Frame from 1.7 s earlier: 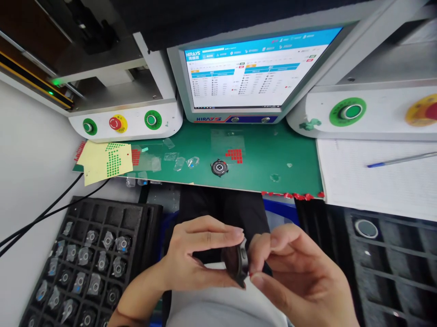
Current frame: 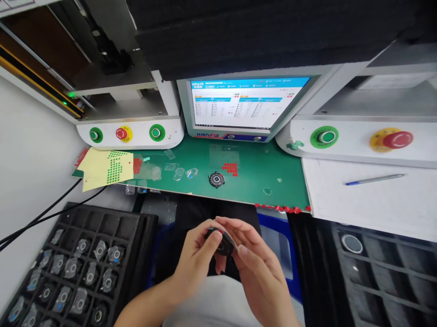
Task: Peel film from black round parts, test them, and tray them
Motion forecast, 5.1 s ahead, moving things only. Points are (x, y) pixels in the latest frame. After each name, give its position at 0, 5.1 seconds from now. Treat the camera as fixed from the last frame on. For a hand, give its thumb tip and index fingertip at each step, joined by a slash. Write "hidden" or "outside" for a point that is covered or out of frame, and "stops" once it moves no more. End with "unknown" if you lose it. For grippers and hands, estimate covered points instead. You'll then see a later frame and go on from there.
black round watch part: (221, 243) (189, 204)
pen with blue cap: (375, 179) (371, 163)
left hand: (223, 231)/(229, 246) (191, 197)/(188, 197)
right hand: (239, 241)/(227, 224) (329, 149)/(320, 153)

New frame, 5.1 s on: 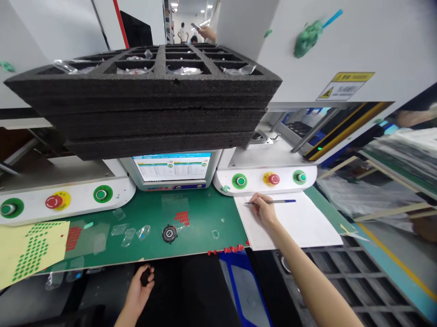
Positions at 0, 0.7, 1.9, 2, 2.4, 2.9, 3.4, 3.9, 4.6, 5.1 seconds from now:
left hand: (149, 265)/(145, 266) (150, 264)/(146, 267) (150, 263)/(146, 265) (150, 263)/(146, 266) (150, 261)/(146, 266) (150, 258)/(146, 266) (150, 259)/(146, 266) (149, 258)/(146, 265) stops

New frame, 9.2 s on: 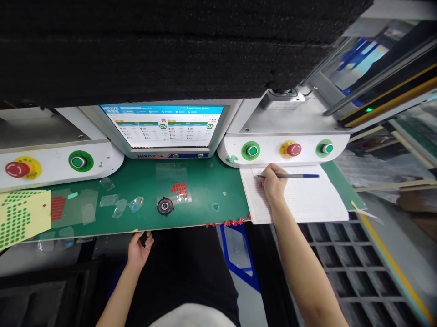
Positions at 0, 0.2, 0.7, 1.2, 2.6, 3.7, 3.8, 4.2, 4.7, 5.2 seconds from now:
black round watch part: (143, 239) (143, 239) (143, 239) (143, 240) (143, 239) (147, 259) (148, 261) (165, 278) (175, 286) (173, 307)
pen with blue cap: (288, 176) (289, 176) (288, 176) (287, 176) (287, 176) (290, 192) (283, 191) (276, 189) stops
right hand: (263, 161)/(260, 170) (263, 162)/(260, 170) (263, 161)/(260, 170) (261, 162)/(259, 171) (263, 163)/(261, 170) (277, 174)/(280, 180) (281, 178)/(281, 179) (225, 228)/(219, 225) (183, 292)/(177, 282) (187, 299)/(175, 283)

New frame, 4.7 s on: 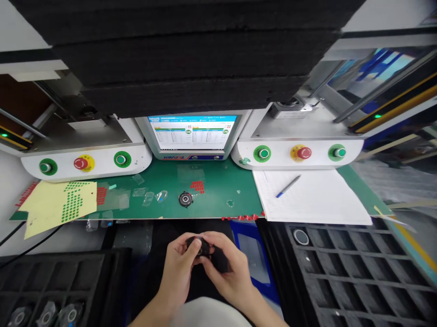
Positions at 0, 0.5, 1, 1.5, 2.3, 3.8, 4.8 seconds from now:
black round watch part: (201, 247) (203, 257) (207, 261) (209, 263) (218, 253) (225, 191) (218, 189)
black round watch part: (186, 198) (186, 198) (186, 198) (186, 198) (186, 198) (188, 188) (188, 195)
left hand: (206, 238)/(205, 247) (203, 251)/(214, 253) (212, 264)/(222, 255) (205, 247)/(215, 253) (199, 222)/(216, 231) (194, 182)/(193, 185) unknown
right hand: (206, 255)/(203, 240) (211, 251)/(202, 240) (208, 254)/(201, 255) (209, 287)/(216, 257) (219, 267)/(231, 253) (226, 200)/(224, 190) unknown

